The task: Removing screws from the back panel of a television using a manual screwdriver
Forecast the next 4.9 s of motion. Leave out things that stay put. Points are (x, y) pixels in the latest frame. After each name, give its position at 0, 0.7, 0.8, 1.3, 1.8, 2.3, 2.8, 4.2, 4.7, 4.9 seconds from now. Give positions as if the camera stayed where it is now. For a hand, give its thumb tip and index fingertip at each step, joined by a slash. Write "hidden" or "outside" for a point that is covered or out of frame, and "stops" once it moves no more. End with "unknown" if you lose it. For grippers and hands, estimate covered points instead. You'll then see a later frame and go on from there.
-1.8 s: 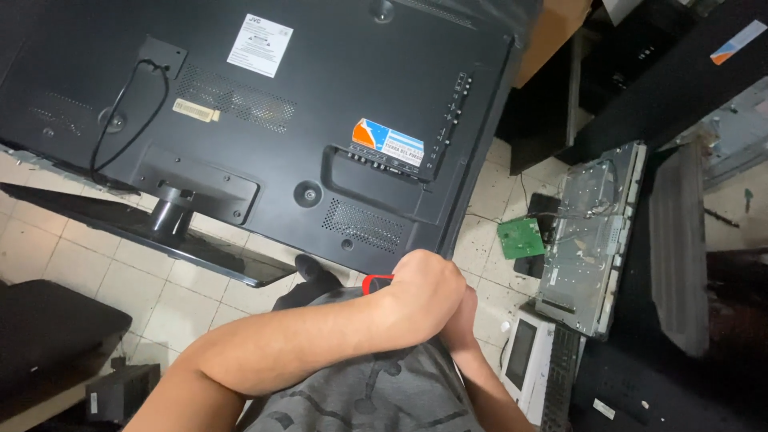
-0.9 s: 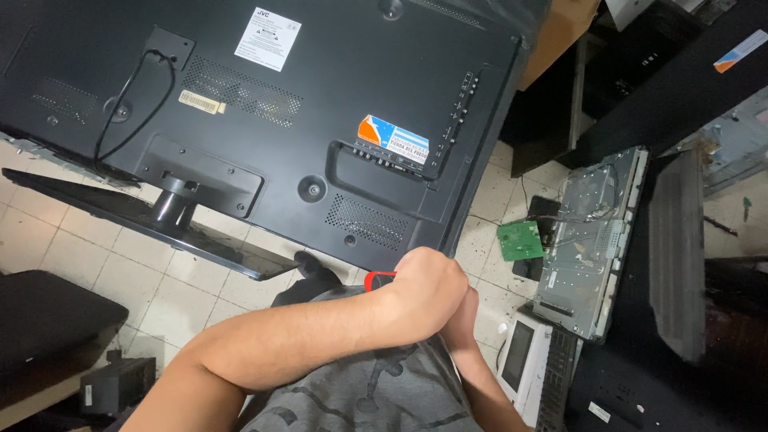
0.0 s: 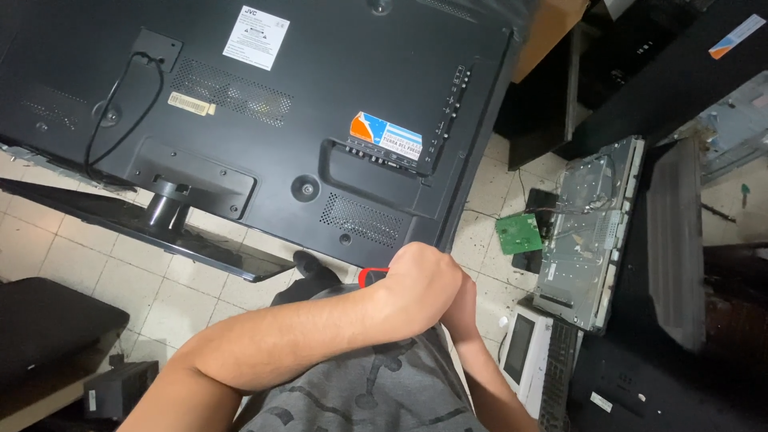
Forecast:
red and black cordless screwdriver: (374, 278) (369, 278) (369, 278) (365, 279) (363, 280) (356, 258) (318, 252) (267, 274) (263, 277) (261, 277)
left hand: (433, 290)/(426, 292) (430, 287)/(424, 286) (429, 288)/(422, 286) (423, 287)/(421, 286) (424, 285)/(420, 285) (346, 277)/(338, 261) (314, 280)/(303, 253) (333, 253)/(329, 252) (329, 251)/(324, 253) (327, 250)/(322, 254)
right hand: (427, 274)/(432, 272) (427, 272)/(429, 266) (428, 274)/(430, 265) (427, 276)/(430, 260) (430, 276)/(428, 261) (425, 266)/(425, 266) (433, 240)/(429, 235) (355, 245)/(359, 246) stops

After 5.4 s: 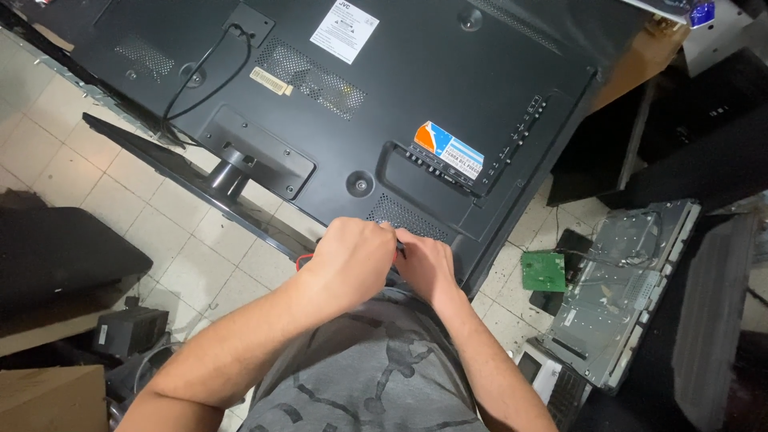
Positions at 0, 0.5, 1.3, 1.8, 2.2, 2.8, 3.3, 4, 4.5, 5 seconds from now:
red and black cordless screwdriver: (306, 260) (306, 263) (305, 263) (311, 261) (283, 189) (243, 130) (243, 126) (270, 105) (203, 97) (216, 89)
left hand: (374, 249)/(367, 251) (375, 249)/(370, 251) (373, 249)/(370, 250) (375, 259)/(380, 251) (267, 205)/(266, 186) (229, 138)/(233, 119) (228, 131)/(221, 123) (249, 125)/(256, 106) (246, 134)/(242, 136) (257, 129)/(250, 136)
right hand: (396, 251)/(401, 255) (396, 249)/(398, 254) (397, 251)/(400, 254) (395, 253)/(396, 249) (402, 227)/(403, 231) (284, 172)/(289, 151) (277, 170)/(282, 148) (278, 149)/(291, 165) (304, 171)/(315, 181) (308, 171)/(312, 185)

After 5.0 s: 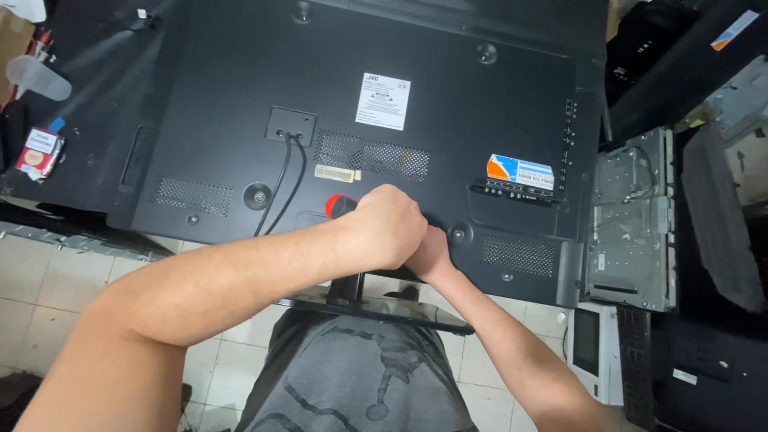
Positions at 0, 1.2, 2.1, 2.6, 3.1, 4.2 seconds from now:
red and black cordless screwdriver: (342, 206) (320, 214) (308, 213) (311, 222) (315, 223) (245, 220)
left hand: (398, 229)/(390, 237) (378, 231)/(373, 237) (374, 239)/(368, 229) (297, 238)/(293, 221) (298, 237)/(295, 226) (317, 227)/(309, 237)
right hand: (399, 239)/(409, 250) (397, 239)/(414, 250) (392, 239)/(407, 249) (388, 208)/(386, 210) (346, 220)/(349, 215) (335, 223)/(358, 234)

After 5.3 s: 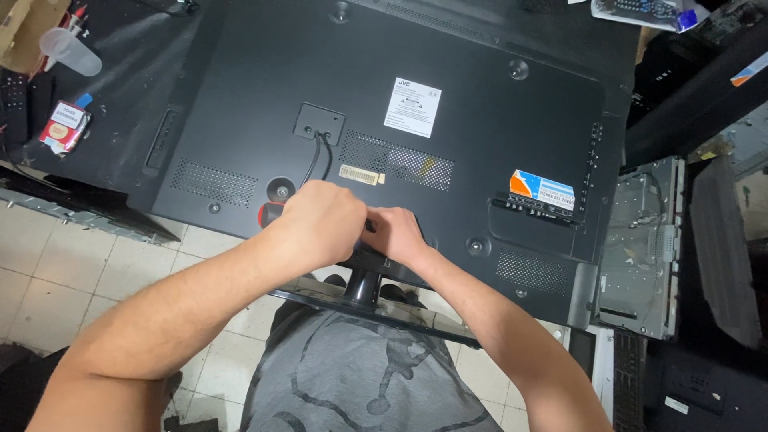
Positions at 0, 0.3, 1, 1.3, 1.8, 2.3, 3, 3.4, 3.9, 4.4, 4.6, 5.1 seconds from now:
red and black cordless screwdriver: (272, 215) (268, 215) (267, 215) (265, 216) (309, 236) (298, 253) (307, 245) (223, 238) (309, 245) (296, 230) (285, 216) (274, 204)
left hand: (344, 225)/(334, 236) (344, 224)/(333, 235) (342, 223)/(333, 231) (340, 224)/(332, 232) (293, 253)/(290, 237) (282, 272)/(280, 251) (297, 256)/(293, 247) (298, 256)/(290, 256) (291, 257)/(285, 252) (287, 247)/(275, 232) (276, 237)/(271, 221) (268, 229)/(267, 215)
right hand: (355, 225)/(377, 234) (355, 225)/(375, 233) (352, 230)/(373, 231) (354, 230)/(369, 231) (355, 224)/(350, 221) (361, 205)/(361, 205) (319, 252)/(322, 249) (322, 250)/(331, 247) (322, 249)/(327, 247) (325, 240)/(319, 237) (330, 235)/(324, 232) (329, 238)/(318, 241)

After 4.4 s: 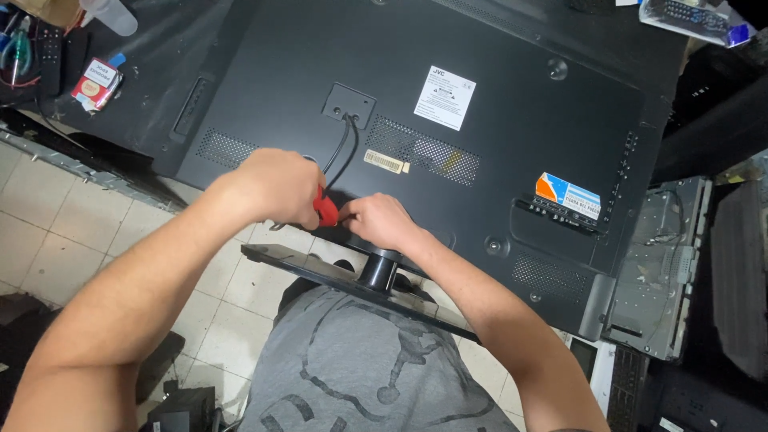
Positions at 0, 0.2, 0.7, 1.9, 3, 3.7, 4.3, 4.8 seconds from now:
red and black cordless screwdriver: (323, 209) (313, 194) (303, 180) (260, 199) (332, 225) (328, 225) (307, 227) (283, 233)
left hand: (312, 225)/(302, 209) (302, 214)/(298, 197) (295, 205)/(294, 191) (327, 225)/(318, 235) (315, 232)/(308, 229) (311, 235)/(305, 225) (288, 246)/(291, 218) (269, 259)/(274, 225)
right hand: (345, 223)/(340, 220) (351, 219)/(345, 215) (350, 221)/(339, 223) (344, 234)/(360, 232) (342, 236)/(348, 230) (343, 235)/(350, 231) (343, 233)/(343, 231) (339, 232)/(342, 229)

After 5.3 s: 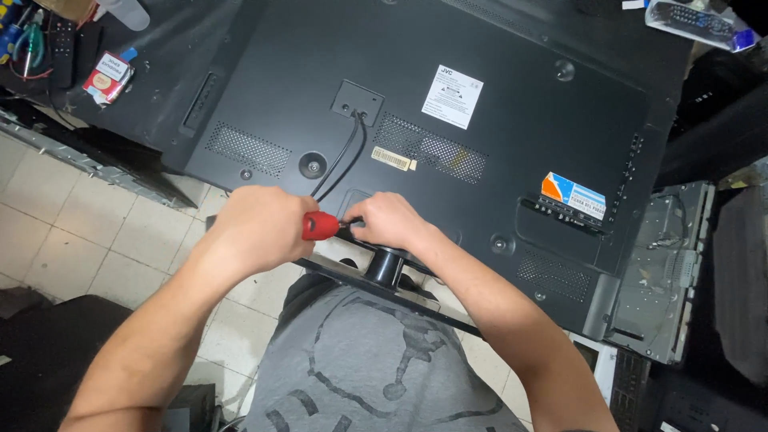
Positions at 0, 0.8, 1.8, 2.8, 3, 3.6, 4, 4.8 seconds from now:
red and black cordless screwdriver: (317, 226) (340, 222) stops
left hand: (304, 247)/(307, 217) (322, 230)/(317, 226) (322, 229)/(315, 226) (321, 229)/(313, 227) (321, 228)/(313, 228) (319, 230)/(313, 229) (322, 228)/(315, 230) (327, 226)/(317, 231)
right hand: (355, 234)/(348, 224) (352, 235)/(352, 229) (348, 236)/(348, 227) (348, 239)/(349, 224) (343, 246)/(347, 225) stops

